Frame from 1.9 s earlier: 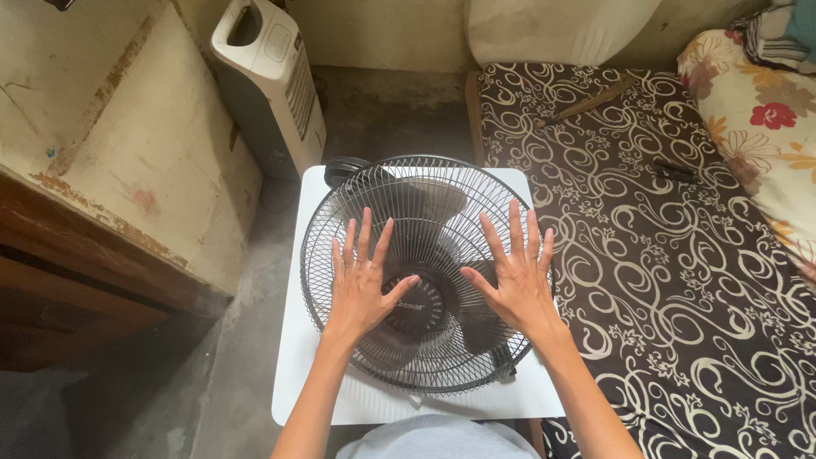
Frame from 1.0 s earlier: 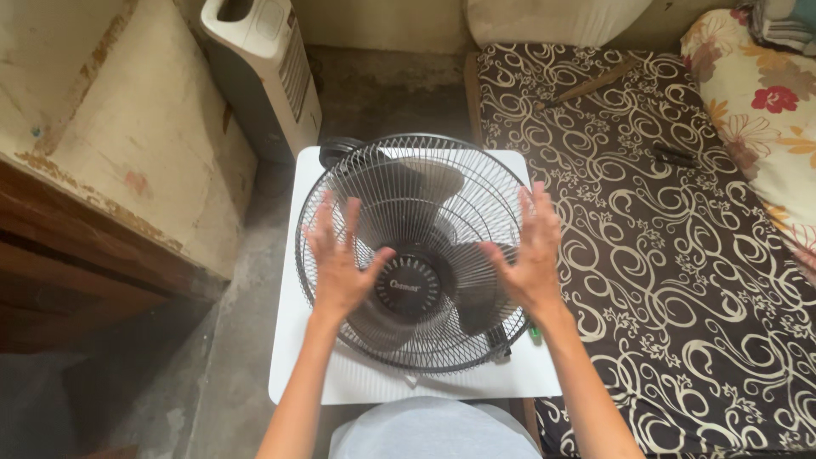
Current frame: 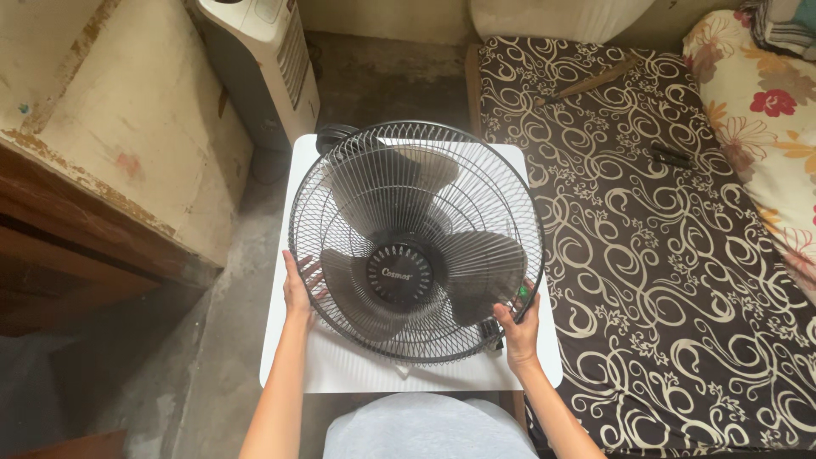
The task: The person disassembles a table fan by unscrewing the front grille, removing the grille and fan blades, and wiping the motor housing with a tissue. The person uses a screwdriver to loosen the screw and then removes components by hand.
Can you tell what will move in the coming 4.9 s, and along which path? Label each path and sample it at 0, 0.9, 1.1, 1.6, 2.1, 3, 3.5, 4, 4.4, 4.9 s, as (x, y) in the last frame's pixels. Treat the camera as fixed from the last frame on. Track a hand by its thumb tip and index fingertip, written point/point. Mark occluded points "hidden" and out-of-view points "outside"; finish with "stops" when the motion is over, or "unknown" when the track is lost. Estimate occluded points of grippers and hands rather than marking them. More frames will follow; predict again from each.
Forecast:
table fan with black wire grille: (416, 244) (413, 205) (412, 201) (404, 200) (398, 200) (399, 197) (395, 199) (393, 204) stops
green-handled screwdriver: (524, 289) (524, 289) (524, 289) (524, 289) (524, 289) (523, 288) (520, 315) (526, 285) (526, 191) (527, 189)
small black remote control: (491, 331) (491, 331) (491, 331) (491, 331) (491, 331) (491, 331) (491, 331) (506, 281) (508, 194) (502, 192)
left hand: (282, 249)/(311, 254) (285, 237)/(305, 234) (307, 288)/(343, 276) (400, 306)/(413, 292) (386, 301)/(402, 282) (378, 297)/(393, 288) (367, 299)/(391, 285) (364, 301)/(384, 289) (357, 307)/(388, 297) (358, 306)/(380, 295)
right hand: (495, 306)/(520, 281) (516, 238)/(511, 228) (510, 234)/(507, 228) (484, 251)/(496, 244) (469, 256)/(486, 249) (504, 295)/(534, 280) (491, 316)/(519, 326) (497, 298)/(517, 297) (507, 195)/(504, 207) (508, 192)/(514, 195)

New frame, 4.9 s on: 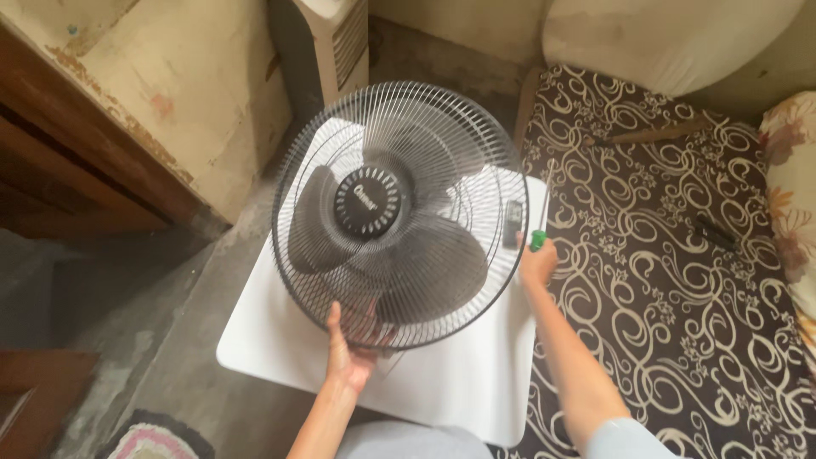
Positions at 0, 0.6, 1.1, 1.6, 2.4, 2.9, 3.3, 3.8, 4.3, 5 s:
table fan with black wire grille: (398, 214) (420, 210) (400, 211) (386, 209) (380, 208) (373, 207) (376, 209) (379, 211) (380, 217) (385, 217)
green-handled screwdriver: (539, 235) (562, 411) (465, 401) (443, 380) (434, 397) (429, 399) (437, 405) (432, 407) (418, 422) (418, 418)
left hand: (333, 307)/(362, 300) (350, 304)/(389, 295) (330, 300)/(371, 293) (316, 301)/(367, 294) (314, 302)/(359, 299) (305, 294)/(354, 290) (310, 298)/(358, 296) (306, 304)/(352, 301) (302, 310)/(352, 301) (309, 308)/(357, 307)
right hand: (523, 230)/(528, 235) (584, 422)/(582, 407) (502, 407)/(504, 375) (485, 386)/(489, 359) (483, 394)/(485, 359) (474, 374)/(481, 347) (485, 379)/(488, 352) (464, 378)/(477, 363) (468, 394)/(464, 372) (458, 390)/(475, 390)

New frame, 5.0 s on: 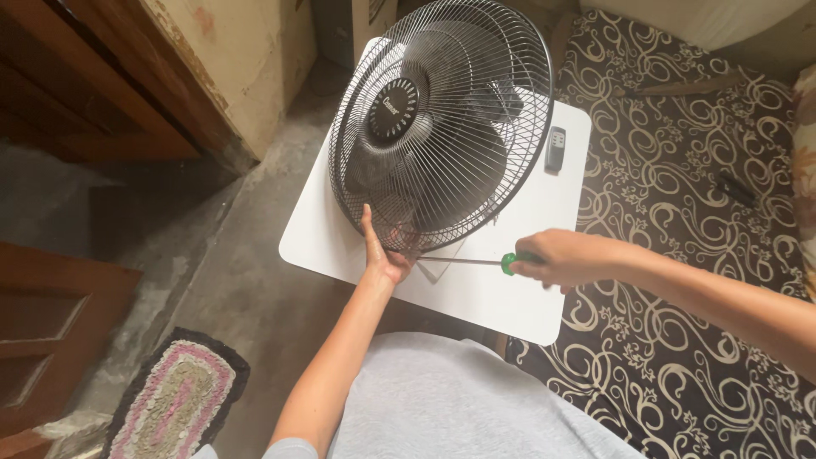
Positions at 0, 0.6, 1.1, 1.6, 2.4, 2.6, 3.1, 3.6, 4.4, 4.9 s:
green-handled screwdriver: (493, 263) (491, 267) (482, 273) (483, 279) (483, 277) (479, 272) (482, 280) stops
right hand: (513, 266)/(526, 271) (514, 282)/(526, 269) (518, 289)/(505, 277) (503, 289)/(513, 282) (498, 286)/(501, 278) (513, 287)/(492, 261) (509, 293)/(517, 291) (507, 291)/(524, 289) (500, 278)/(507, 296) (514, 292)/(529, 279)

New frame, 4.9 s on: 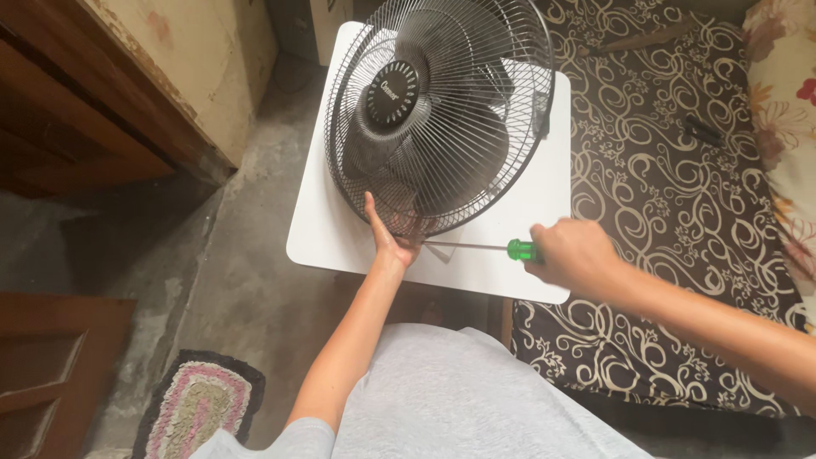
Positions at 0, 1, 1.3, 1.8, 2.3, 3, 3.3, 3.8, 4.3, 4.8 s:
table fan with black wire grille: (436, 108) (443, 110) (442, 118) (441, 118) (447, 119) (444, 114) (447, 112) (444, 113) (448, 113) (452, 114)
green-handled screwdriver: (498, 249) (507, 253) (504, 273) (502, 268) (505, 266) (509, 257) (509, 255) (508, 258) (513, 254) (517, 259)
left hand: (365, 196)/(404, 197) (373, 196)/(413, 197) (369, 203)/(409, 205) (371, 207)/(413, 204) (372, 209)/(419, 203) (372, 207)/(412, 206) (375, 205)/(414, 206) (373, 204)/(414, 204) (378, 204)/(417, 203) (379, 205)/(425, 203)
right hand: (533, 257)/(544, 242) (537, 264)/(536, 256) (533, 287)/(519, 253) (539, 290)/(517, 264) (542, 287)/(535, 263) (536, 261)/(545, 261) (549, 271)/(547, 250) (533, 261)/(546, 262) (560, 260)/(552, 246) (551, 270)/(553, 252)

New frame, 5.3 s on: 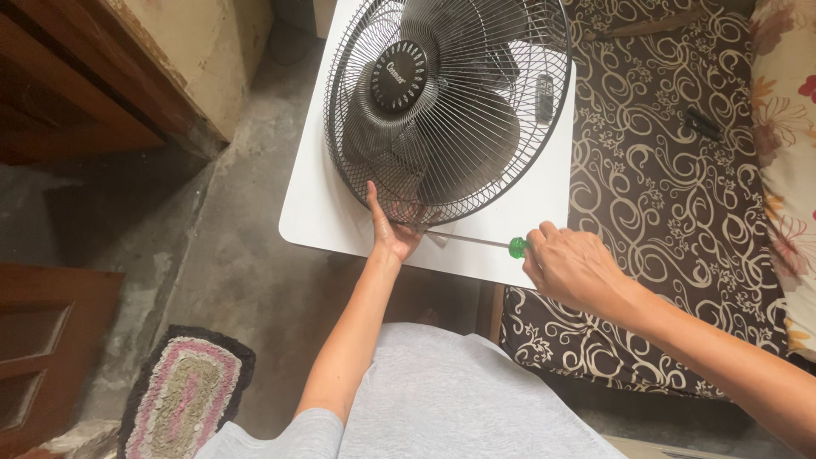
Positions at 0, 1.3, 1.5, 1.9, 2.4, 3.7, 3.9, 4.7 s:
table fan with black wire grille: (444, 94) (457, 85) (448, 92) (459, 85) (460, 89) (439, 94) (439, 92) (442, 105)
green-handled screwdriver: (502, 245) (534, 223) (508, 236) (532, 231) (542, 232) (488, 242) (489, 231) (491, 267)
left hand: (368, 185)/(410, 187) (376, 177)/(422, 178) (372, 181)/(420, 179) (379, 177)/(426, 175) (378, 182)/(423, 182) (360, 184)/(410, 183) (360, 181)/(410, 180) (364, 193)/(412, 190)
right hand: (526, 253)/(546, 250) (555, 247)/(550, 232) (544, 248)/(536, 234) (538, 251)/(555, 237) (566, 245)/(542, 214) (526, 252)/(538, 244) (533, 252)/(536, 227) (540, 273)/(536, 247)

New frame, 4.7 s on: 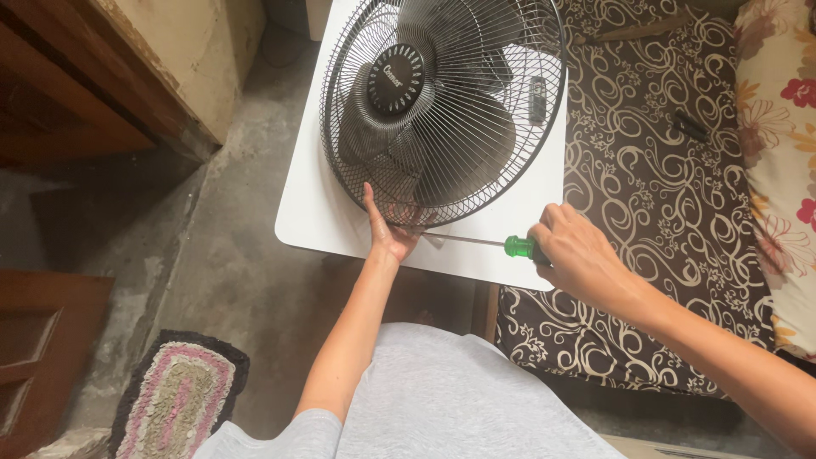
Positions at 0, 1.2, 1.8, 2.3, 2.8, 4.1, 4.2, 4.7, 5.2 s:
green-handled screwdriver: (497, 244) (492, 218) (476, 202) stops
left hand: (362, 185)/(410, 184) (355, 178)/(402, 179) (355, 179)/(403, 182) (356, 176)/(395, 187) (355, 198)/(383, 195) (384, 210)/(389, 213) (383, 209)/(387, 213) (382, 214)/(387, 215) (385, 208)/(393, 213)
right hand: (541, 260)/(537, 233) (485, 211)/(499, 214) (472, 170)/(472, 156) (536, 135)/(540, 141) (535, 148)/(538, 147) (490, 198)/(513, 192) (490, 200)/(514, 193) (493, 203)/(513, 197) (492, 202)/(517, 201)

